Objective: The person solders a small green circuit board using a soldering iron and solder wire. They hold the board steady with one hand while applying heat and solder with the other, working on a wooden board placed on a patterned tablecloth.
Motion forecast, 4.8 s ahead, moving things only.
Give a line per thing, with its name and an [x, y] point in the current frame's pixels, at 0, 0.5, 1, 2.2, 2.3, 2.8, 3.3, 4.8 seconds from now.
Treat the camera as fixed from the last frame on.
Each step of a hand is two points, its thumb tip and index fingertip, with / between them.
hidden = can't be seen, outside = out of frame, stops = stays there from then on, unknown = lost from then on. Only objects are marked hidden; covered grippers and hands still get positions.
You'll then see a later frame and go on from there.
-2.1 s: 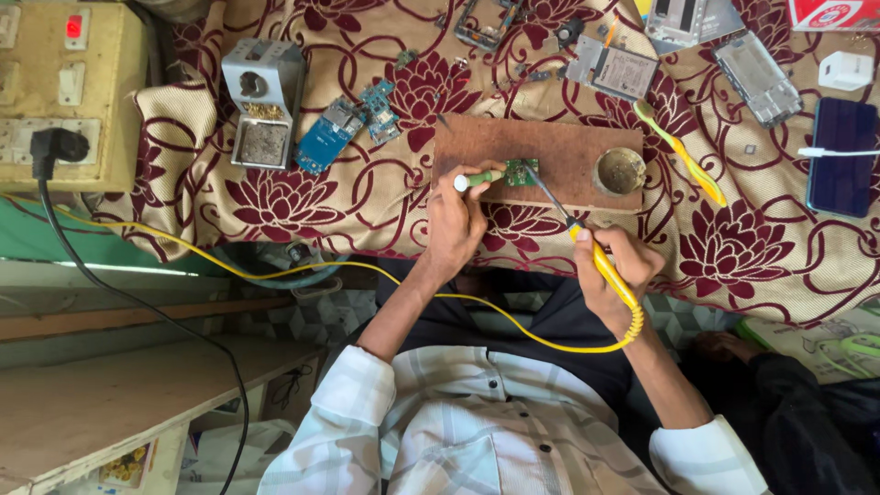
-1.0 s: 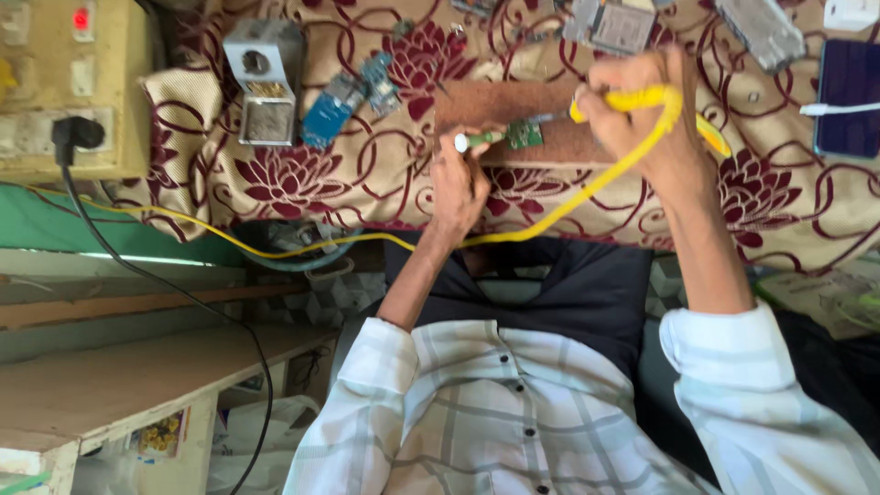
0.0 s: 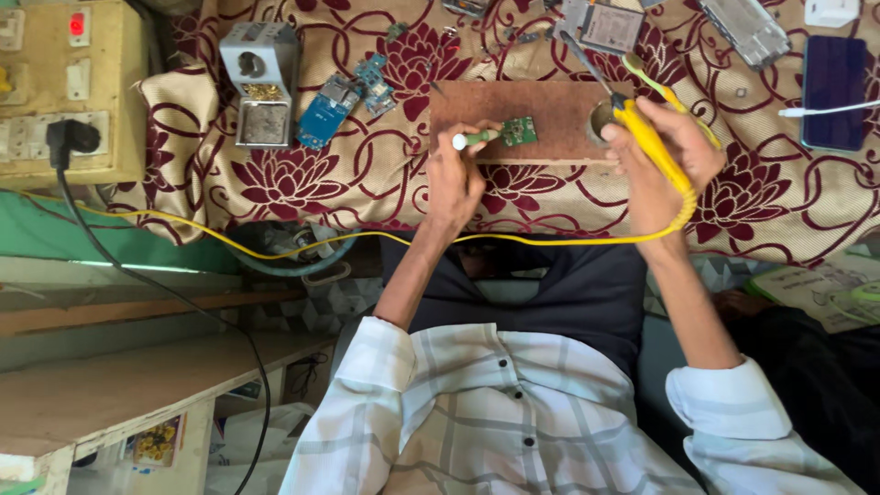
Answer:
yellow soldering iron: [634, 122] [620, 157] [614, 154] [588, 90] [588, 84] [601, 107] [757, 158] [712, 160]
green screwdriver with white cap: [478, 138] [478, 140] [477, 140] [478, 138] [478, 141] [477, 137] [476, 136] [458, 114]
left hand: [464, 159]/[473, 134] [464, 156]/[469, 134] [463, 156]/[469, 134] [462, 157]/[468, 134] [464, 156]/[469, 134] [463, 158]/[469, 134] [470, 137]/[469, 126] [452, 122]/[450, 108]
right hand: [625, 130]/[643, 106] [615, 147]/[615, 145] [610, 143]/[609, 145] [575, 78]/[596, 114] [583, 76]/[594, 101] [591, 88]/[594, 105] [790, 151]/[765, 159] [713, 159]/[715, 151]

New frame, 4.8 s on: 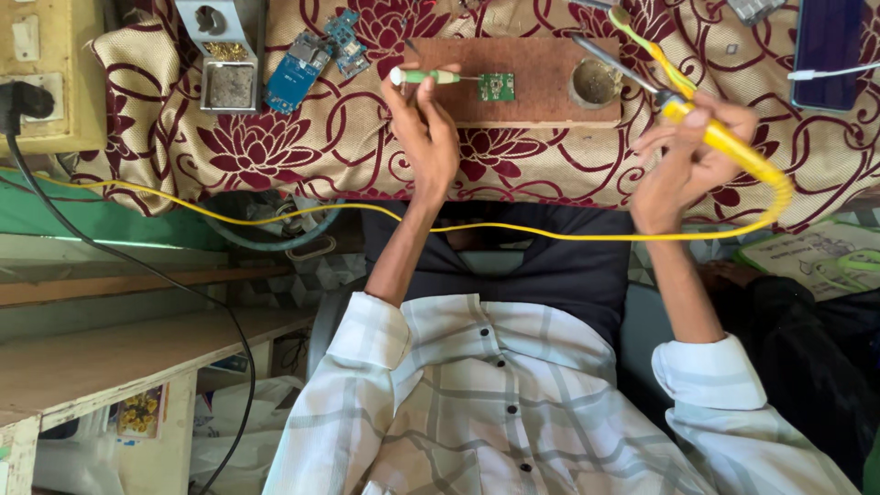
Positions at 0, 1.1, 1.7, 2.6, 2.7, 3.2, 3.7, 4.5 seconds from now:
yellow soldering iron: [692, 118] [608, 147] [616, 144] [621, 134] [620, 131] [617, 135] [619, 141] [618, 145]
green screwdriver with white cap: [432, 77] [419, 94] [466, 79] [455, 87] [455, 89] [453, 99] stops
small green circuit board: [496, 87] [482, 82] [489, 98] [495, 98] [498, 93] [495, 95] [497, 104] [497, 104]
left hand: [426, 86]/[423, 70] [418, 107]/[414, 87] [460, 88]/[451, 71] [453, 97]/[445, 87] [453, 99]/[446, 86] [447, 115]/[448, 99] stops
right hand: [692, 117]/[695, 109] [608, 156]/[620, 140] [617, 157]/[626, 137] [638, 143]/[631, 127] [638, 140]/[630, 126] [643, 130]/[626, 128] [645, 128]/[626, 129] [643, 136]/[626, 138]

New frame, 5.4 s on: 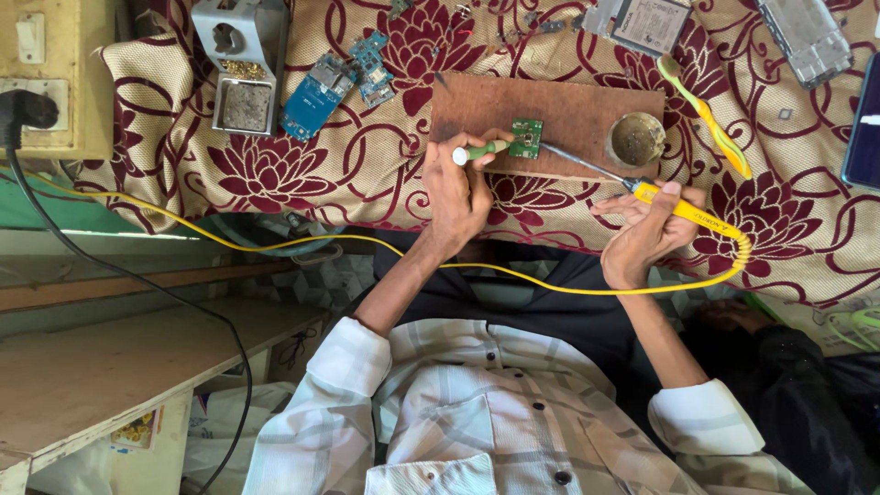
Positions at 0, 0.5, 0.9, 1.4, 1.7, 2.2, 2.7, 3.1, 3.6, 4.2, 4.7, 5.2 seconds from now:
yellow soldering iron: [653, 195] [652, 185] [658, 196] [656, 194] [654, 195] [654, 193] [645, 189] [644, 194] [643, 194] [621, 173] [623, 136] [625, 116]
left hand: [471, 158]/[476, 146] [474, 155]/[477, 146] [475, 159]/[478, 148] [474, 161]/[479, 149] [475, 162]/[478, 150] [477, 157]/[482, 146] [480, 158]/[483, 150] [485, 157]/[486, 150] [485, 154]/[488, 143] [481, 151]/[483, 141] stops
right hand: [675, 184]/[660, 188] [675, 173]/[670, 182] [694, 192]/[677, 182] [686, 191]/[667, 191] [684, 189]/[666, 188] [679, 184]/[664, 186] [672, 186]/[656, 182] [661, 185]/[654, 188] [655, 186]/[658, 194] [612, 155]/[631, 180] [601, 123]/[632, 149] [599, 103]/[629, 130]

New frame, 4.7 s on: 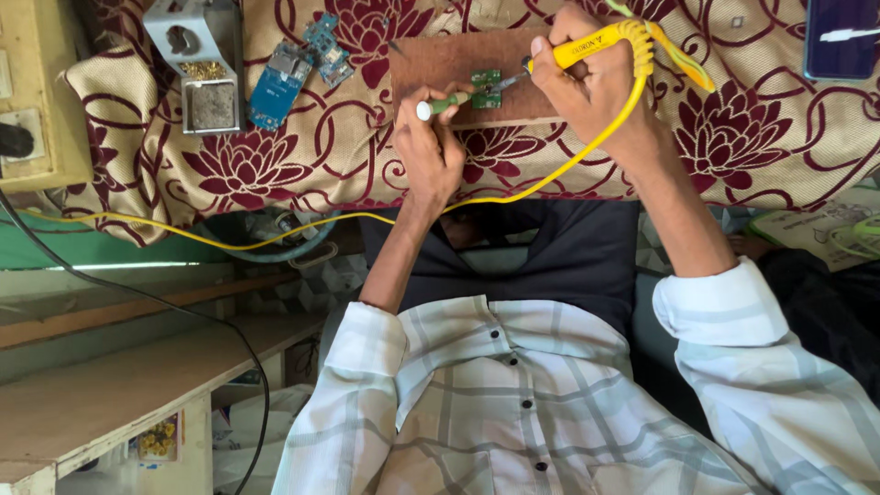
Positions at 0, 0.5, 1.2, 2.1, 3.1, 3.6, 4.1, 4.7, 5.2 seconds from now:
yellow soldering iron: [555, 58] [553, 38] [580, 73] [696, 70] [657, 137] [632, 128] [621, 116] [608, 121] [609, 124]
green screwdriver with white cap: [445, 103] [445, 98] [441, 97] [441, 100] [418, 64] [436, 79] [431, 77] [430, 73] [440, 80]
small green circuit board: [485, 89] [485, 89] [485, 89] [485, 89] [476, 73] [487, 85] [476, 81] [487, 91] [490, 93]
left hand: [443, 104]/[437, 99] [441, 106]/[437, 98] [436, 106]/[433, 96] [437, 103]/[434, 93] [414, 81]/[412, 67] [434, 81]/[429, 71] [429, 81]/[423, 67] [426, 71]/[423, 64] [438, 82]/[433, 71]
right hand: [533, 50]/[566, 69] [527, 31]/[560, 52] [574, 53]/[588, 77] [713, 36]/[711, 70] [671, 130]/[674, 138] [645, 144]/[642, 123] [641, 117]/[632, 106] [630, 120]/[619, 110] [636, 112]/[618, 114]

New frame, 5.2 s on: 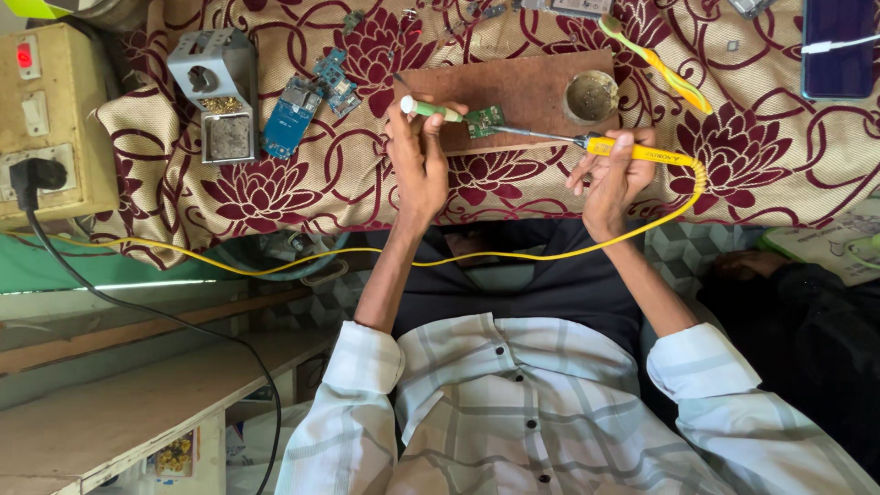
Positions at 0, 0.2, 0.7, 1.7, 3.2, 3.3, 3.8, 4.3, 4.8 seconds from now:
yellow soldering iron: [605, 147] [605, 147] [605, 141] [607, 135] [581, 106] [566, 102] [553, 76] [539, 84] [548, 84]
right hand: [631, 136]/[614, 138] [630, 139]/[613, 141] [627, 129]/[610, 130] [634, 126]/[612, 130] [580, 89]/[588, 116] [564, 76]/[577, 109] [544, 62]/[562, 99] [529, 74]/[550, 97] [537, 75]/[554, 99]

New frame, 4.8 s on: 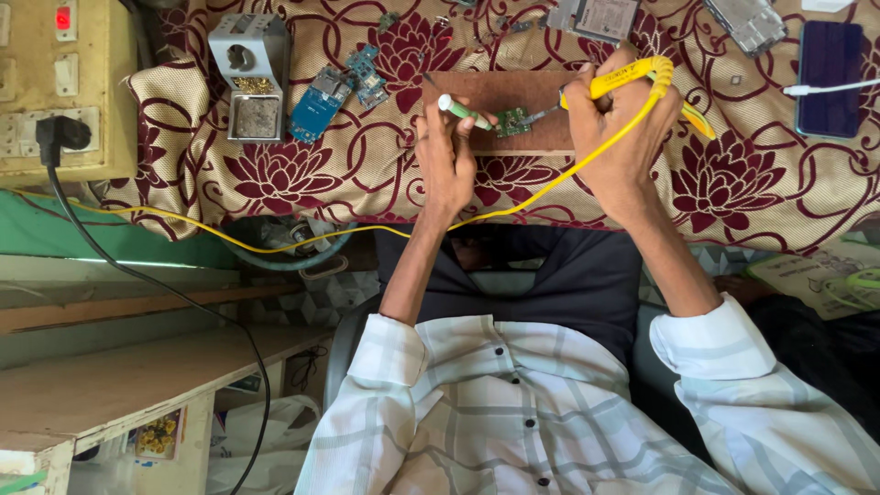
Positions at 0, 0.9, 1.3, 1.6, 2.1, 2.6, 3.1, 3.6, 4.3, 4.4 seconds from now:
yellow soldering iron: [587, 91] [597, 88] [602, 100] [605, 95] [606, 111] [610, 113] [646, 137] [722, 137] [719, 142] [687, 146]
green screwdriver with white cap: [467, 114] [475, 107] [479, 110] [474, 115] [483, 128] [483, 123] [486, 130] stops
left hand: [464, 114]/[463, 101] [471, 112]/[472, 109] [477, 114]/[482, 104] [475, 119]/[481, 108] [470, 132]/[487, 115] [477, 132]/[489, 118] [477, 137]/[489, 119] [476, 143]/[492, 128] stops
right hand: [578, 81]/[592, 105] [583, 75]/[604, 97] [587, 85]/[605, 107] [594, 82]/[613, 105] [597, 90]/[613, 109] [597, 96]/[612, 112] [646, 116]/[652, 132] [742, 112]/[739, 138] [743, 125]/[733, 142] [714, 139]/[702, 149]

